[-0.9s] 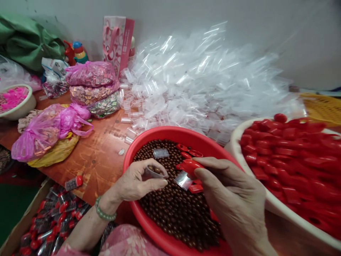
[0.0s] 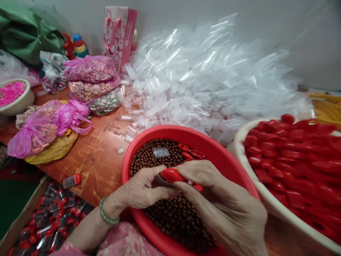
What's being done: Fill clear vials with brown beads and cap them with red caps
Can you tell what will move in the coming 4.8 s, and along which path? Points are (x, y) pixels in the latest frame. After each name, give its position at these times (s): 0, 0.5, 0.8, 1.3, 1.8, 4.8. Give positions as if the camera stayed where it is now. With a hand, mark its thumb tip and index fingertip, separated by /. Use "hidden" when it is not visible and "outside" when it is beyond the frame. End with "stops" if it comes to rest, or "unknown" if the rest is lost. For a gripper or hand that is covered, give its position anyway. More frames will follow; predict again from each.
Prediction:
left hand: (187, 195)/(179, 192) (175, 194)/(173, 192) (177, 196)/(171, 195) (178, 192)/(180, 191) (176, 196)/(179, 192) (96, 188)/(95, 177)
right hand: (176, 181)/(174, 177) (172, 184)/(168, 180) (167, 187)/(163, 179) (169, 177)/(167, 174) (170, 179)/(169, 175) (161, 191)/(151, 186)

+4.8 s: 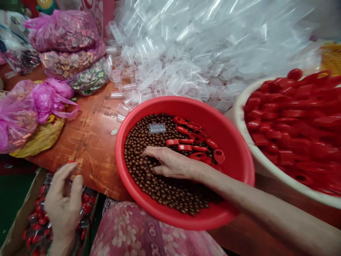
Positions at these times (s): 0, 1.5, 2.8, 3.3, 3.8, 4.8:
red flip cap: hidden (169, 137) (182, 149) (181, 150) (156, 148) (153, 151)
left hand: (86, 176)/(85, 164) (162, 157)/(164, 152) (169, 164)/(169, 161) (168, 163)/(168, 160) (165, 162)/(165, 161) (163, 149)/(162, 161)
right hand: (155, 167)/(145, 164) (170, 138)/(168, 142) (193, 159)/(180, 152) (194, 159)/(183, 156) (167, 156)/(160, 156) (167, 161)/(158, 159)

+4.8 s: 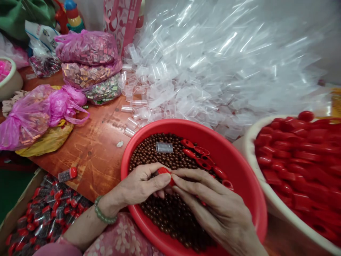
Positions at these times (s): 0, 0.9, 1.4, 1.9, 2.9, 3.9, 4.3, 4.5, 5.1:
clear plastic vial: (160, 180) (163, 180) (162, 180) (164, 185) (162, 184) (159, 182) (160, 181) (165, 186) (168, 194)
red flip cap: (165, 174) (171, 173) (168, 172) (167, 174) (166, 179) (165, 177) (165, 172) (170, 177) (170, 180)
left hand: (177, 176)/(172, 186) (177, 192)/(178, 186) (172, 189)/(173, 184) (172, 195)/(163, 193) (167, 192)/(159, 188) (171, 193)/(163, 186) (181, 195)/(171, 186) (188, 200)/(176, 195) (168, 169)/(169, 179)
right hand: (178, 187)/(170, 184) (176, 180)/(167, 169) (171, 178)/(163, 169) unknown

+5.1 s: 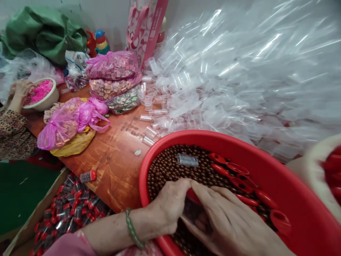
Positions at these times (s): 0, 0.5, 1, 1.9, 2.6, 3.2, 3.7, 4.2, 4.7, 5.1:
clear plastic vial: (192, 210) (128, 194) hidden hidden hidden hidden hidden hidden hidden hidden
red flip cap: (193, 195) (131, 186) hidden hidden hidden hidden hidden hidden hidden hidden
clear plastic vial: (188, 161) (188, 161) (183, 159) hidden (206, 195) (233, 188) (206, 188) (193, 196) (185, 197) (180, 189)
red flip cap: hidden hidden hidden hidden hidden hidden (221, 204) (242, 201) (208, 196) (212, 208)
clear plastic vial: hidden hidden hidden hidden (173, 163) (191, 175) (185, 175) (179, 174) stops
left hand: (192, 183)/(193, 194) (123, 175)/(132, 190) (73, 185)/(70, 190) (153, 140)/(156, 140) (173, 170)/(182, 163) (221, 209)/(223, 169) (215, 209)/(209, 180) (201, 210)/(197, 192) (203, 221)/(191, 198) (196, 207)/(186, 197)
right hand: (186, 207)/(187, 181) (177, 204)/(167, 174) (186, 163)/(181, 158) (167, 191)/(158, 180) (201, 205)/(185, 182) (230, 200)/(215, 175) (229, 212)/(220, 210) (234, 203)/(244, 197) (211, 202)/(205, 194) (220, 221)/(211, 207)

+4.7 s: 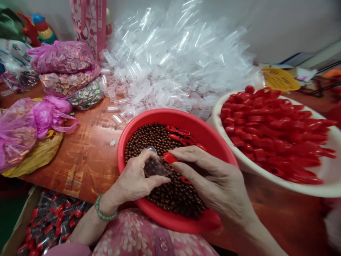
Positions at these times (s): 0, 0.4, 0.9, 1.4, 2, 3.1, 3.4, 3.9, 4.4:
clear plastic vial: (156, 167) (149, 163) (152, 171) (156, 169) (162, 167) (160, 176) (158, 175) (157, 183) hidden
red flip cap: (170, 158) (168, 168) (156, 167) (161, 164) (177, 162) (160, 161) (159, 164) (154, 171) hidden
left hand: (172, 180)/(161, 167) (165, 172)/(157, 167) (167, 178)/(166, 172) (168, 176)/(169, 169) (173, 161)/(169, 167) (156, 151)/(172, 169) (155, 154)/(164, 166) (149, 162)/(157, 174) (94, 155)/(93, 160)
right hand: (173, 162)/(168, 157) (181, 174)/(173, 166) (164, 169)/(158, 167) (161, 179)/(158, 162) (178, 165)/(182, 151) (153, 178)/(155, 153) (155, 179)/(155, 156) (159, 185)/(152, 164) (154, 152)/(148, 150)

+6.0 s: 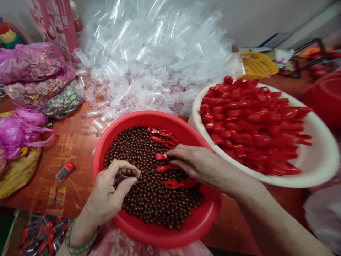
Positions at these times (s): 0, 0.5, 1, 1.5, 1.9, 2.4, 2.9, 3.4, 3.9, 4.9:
clear plastic vial: (128, 174) (131, 176) (125, 173) (121, 170) (125, 172) (126, 175) (127, 173) (124, 175) (119, 175) (120, 177)
red flip cap: hidden hidden (150, 159) (138, 170) (144, 157) (142, 165) (138, 167) (126, 166) (124, 165) (123, 167)
left hand: (134, 177)/(137, 173) (141, 179)/(143, 171) (139, 176)/(138, 169) (132, 169)/(133, 166) (136, 173)/(136, 170) (138, 176)/(137, 171) (135, 175)/(136, 173) (137, 179)/(138, 173) (135, 176)/(134, 174) (139, 177)/(138, 175)
right hand: (170, 159)/(161, 158) (168, 169)/(161, 174) (155, 155)/(156, 150) (142, 174)/(136, 170) (145, 161)/(134, 153) (145, 168)/(136, 163) (145, 171)/(130, 170) (130, 169)/(123, 166) (121, 190)/(119, 162) (123, 184)/(117, 162)

